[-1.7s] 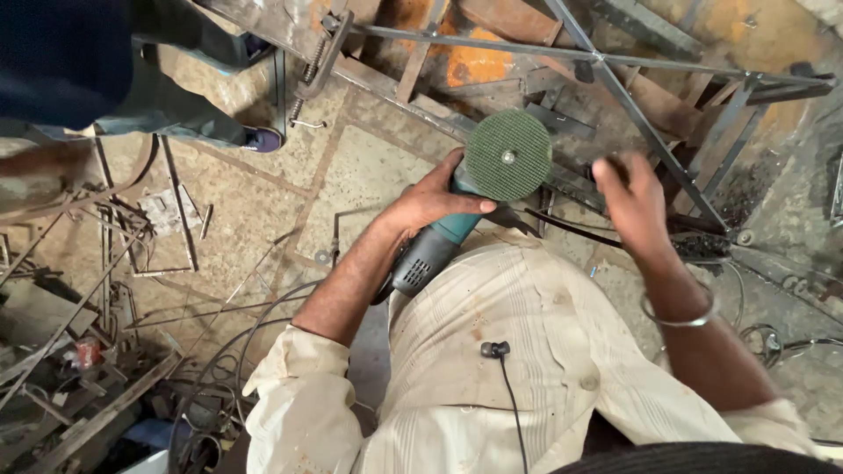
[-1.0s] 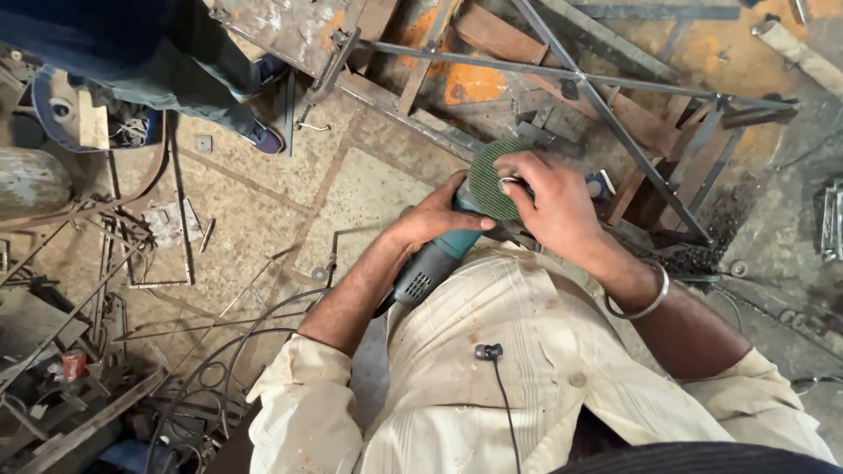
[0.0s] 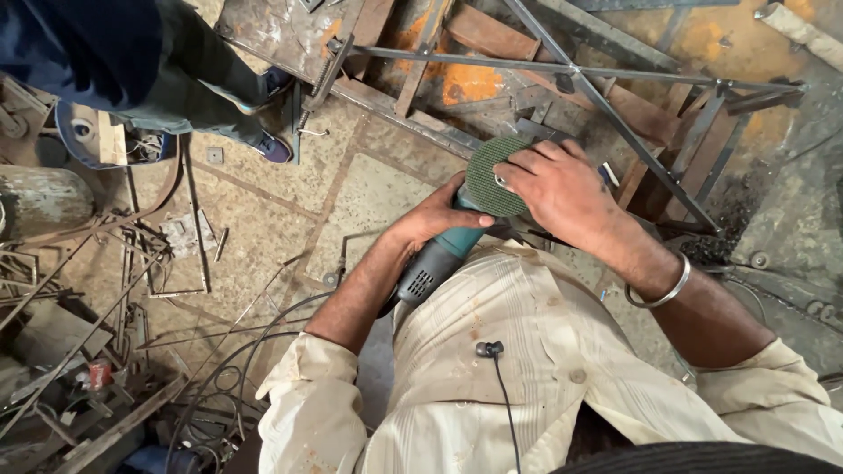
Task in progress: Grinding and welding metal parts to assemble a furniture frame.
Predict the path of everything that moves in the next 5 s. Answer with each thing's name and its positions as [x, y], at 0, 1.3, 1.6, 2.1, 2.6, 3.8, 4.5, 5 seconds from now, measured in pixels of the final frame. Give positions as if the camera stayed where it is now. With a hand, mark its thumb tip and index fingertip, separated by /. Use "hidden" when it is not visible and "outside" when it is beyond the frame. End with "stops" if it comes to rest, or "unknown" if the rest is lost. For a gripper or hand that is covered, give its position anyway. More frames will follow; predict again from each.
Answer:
teal angle grinder with green disc: [464, 225] [465, 224] [464, 223] [465, 223] [466, 225] [475, 231] [638, 183] [663, 107]
round silver lock nut: [503, 179] [510, 174] [506, 174] [506, 169] [508, 175] [525, 186] [721, 188] hidden
left hand: [488, 223]/[486, 174] [489, 222]/[485, 169] [490, 220]/[482, 167] [489, 219]/[484, 165] [493, 220]/[483, 167] [505, 229]/[493, 163] [655, 232]/[659, 121] [672, 165]/[599, 69]
right hand: [516, 190]/[501, 171] [495, 191]/[521, 164] [510, 170]/[540, 169] [497, 220]/[528, 194] [509, 191]/[506, 161] [523, 218]/[535, 185] [746, 175]/[745, 149] [731, 119]/[716, 103]

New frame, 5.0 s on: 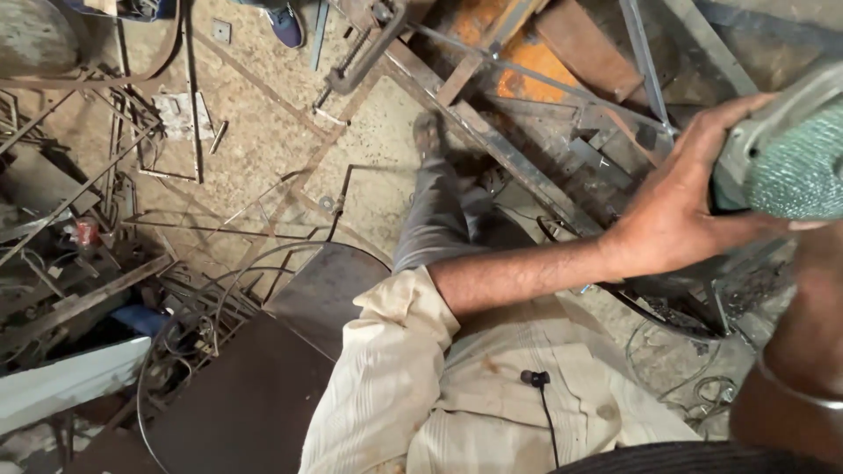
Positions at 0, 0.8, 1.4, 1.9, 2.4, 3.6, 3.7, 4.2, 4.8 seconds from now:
teal angle grinder with green disc: [771, 165] [832, 163] outside outside outside outside outside outside outside
round silver lock nut: hidden hidden hidden outside [813, 57] [820, 28] stops
left hand: [784, 240]/[762, 113] [721, 245]/[795, 215] [701, 261]/[712, 196] [605, 213]/[579, 188] [603, 199]/[577, 180] [606, 202]/[575, 189] [607, 202]/[576, 189] [607, 206]/[577, 192] [606, 209]/[575, 196]
right hand: [814, 193]/[800, 170] outside/[809, 167] outside outside outside outside outside outside outside

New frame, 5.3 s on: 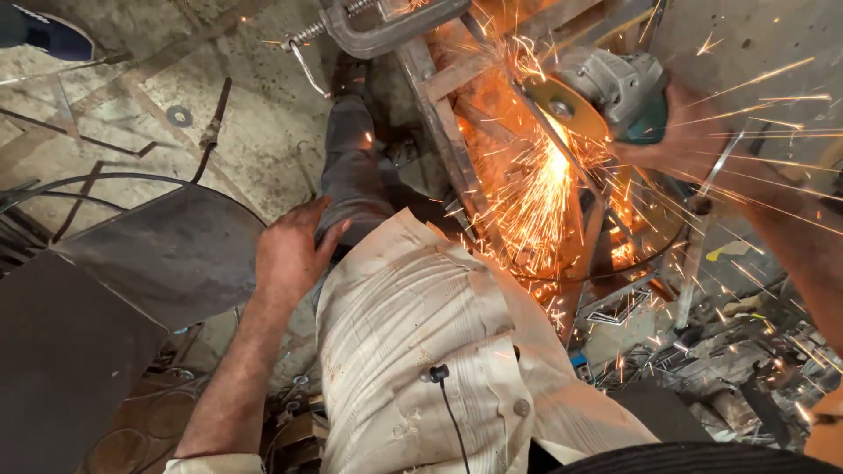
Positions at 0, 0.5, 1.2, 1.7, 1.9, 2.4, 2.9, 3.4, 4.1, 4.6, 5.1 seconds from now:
teal angle grinder with green disc: [637, 109] [637, 111] [635, 106] [638, 104] [637, 103] [633, 106] [635, 109] [639, 147] [605, 218] [555, 206] [551, 206]
round silver lock nut: [561, 109] [562, 111] [560, 108] [562, 106] [562, 104] [560, 107] [567, 100] [646, 64] hidden hidden hidden
left hand: [346, 223]/[324, 198] [347, 224]/[324, 199] [347, 226]/[323, 199] [347, 225]/[323, 199] [348, 225]/[323, 199] [347, 226]/[324, 200] [343, 228]/[320, 202] [473, 237]/[460, 200] [571, 286]/[561, 247] [556, 228]/[541, 218] [553, 225]/[540, 218]
right hand: [611, 152]/[640, 83] [616, 153]/[642, 82] [612, 150]/[634, 79] [612, 148]/[635, 77] [616, 148]/[638, 76] [610, 150]/[632, 80] [612, 149]/[636, 80] [619, 173]/[612, 146] [570, 230]/[605, 215] [515, 222]/[565, 220] [514, 219]/[563, 212]

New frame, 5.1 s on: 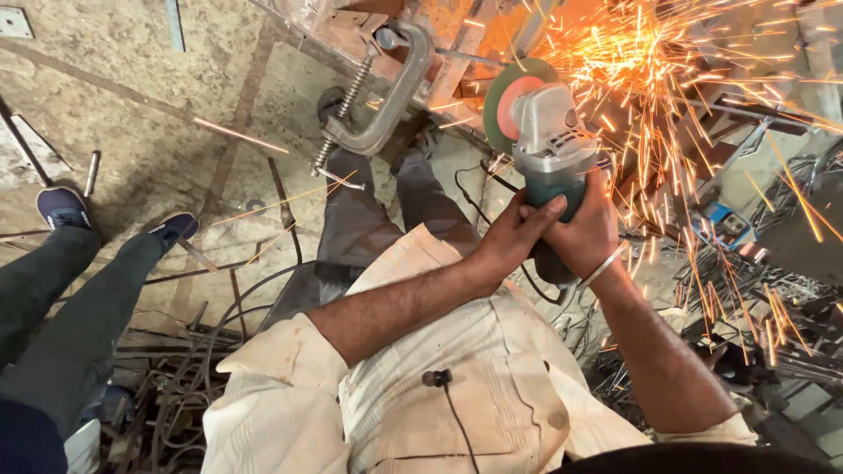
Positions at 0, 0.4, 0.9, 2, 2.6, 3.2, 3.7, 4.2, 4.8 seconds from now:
teal angle grinder with green disc: [553, 178] [557, 180] [557, 186] [551, 187] [641, 203] [684, 303] [630, 311] [746, 213] [722, 81]
round silver lock nut: hidden hidden hidden hidden hidden [759, 274] [669, 331] [737, 175] [730, 48]
left hand: [555, 202]/[555, 187] [557, 203]/[561, 192] [559, 213]/[556, 200] [554, 211]/[546, 199] [571, 324]/[586, 218] [615, 338]/[615, 273] [575, 348]/[619, 310] [566, 179]/[548, 117] [445, 202]/[407, 157]
right hand: [523, 211]/[573, 172] [525, 208]/[572, 170] [526, 219]/[570, 182] [522, 219]/[566, 178] [625, 226]/[606, 209] [675, 333]/[650, 285] [599, 290]/[586, 283] [713, 241]/[755, 237] [701, 116]/[722, 103]

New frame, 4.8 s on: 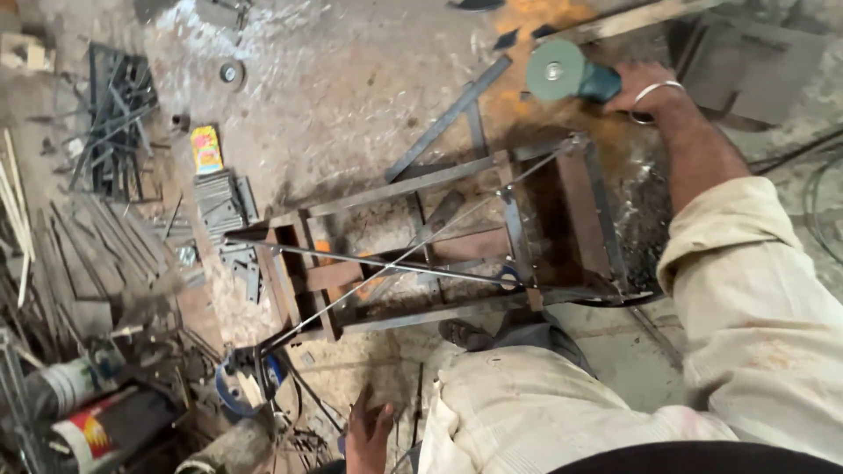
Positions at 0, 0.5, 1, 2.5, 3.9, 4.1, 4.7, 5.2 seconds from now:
teal angle grinder with green disc: [586, 79] [646, 77] hidden hidden hidden hidden hidden hidden
round silver lock nut: [555, 70] [621, 52] hidden hidden hidden hidden hidden hidden
left hand: [386, 400]/[363, 385] [376, 363]/[356, 337] [334, 308]/[334, 300] [385, 258]/[388, 256] [389, 263]/[397, 261] [388, 265]/[397, 262] [369, 256]/[371, 249] [383, 262]/[385, 252]
right hand: [605, 110]/[617, 77] [660, 115]/[675, 86] unknown

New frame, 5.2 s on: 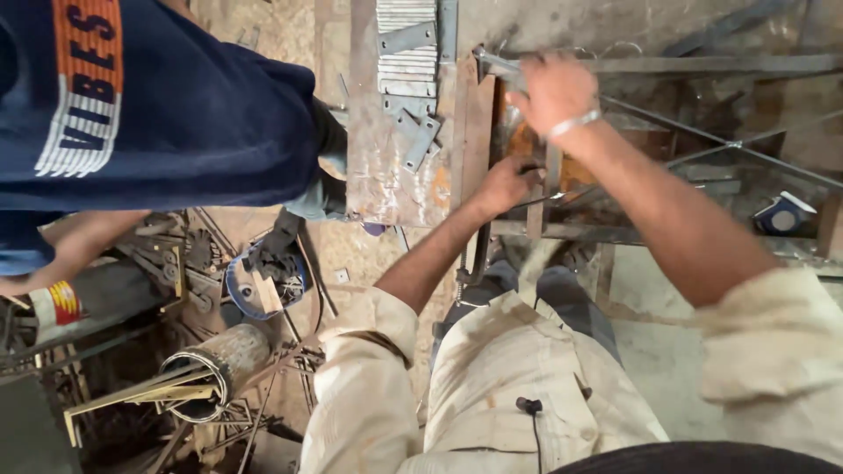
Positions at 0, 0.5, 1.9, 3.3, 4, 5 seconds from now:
left hand: [541, 175]/[543, 167] [548, 174]/[551, 166] [545, 171]/[545, 172] [519, 135]/[501, 122] [544, 124]/[529, 101] [724, 231]/[709, 237]
right hand: [508, 103]/[524, 74] [498, 63]/[498, 43] [555, 63]/[574, 55] unknown

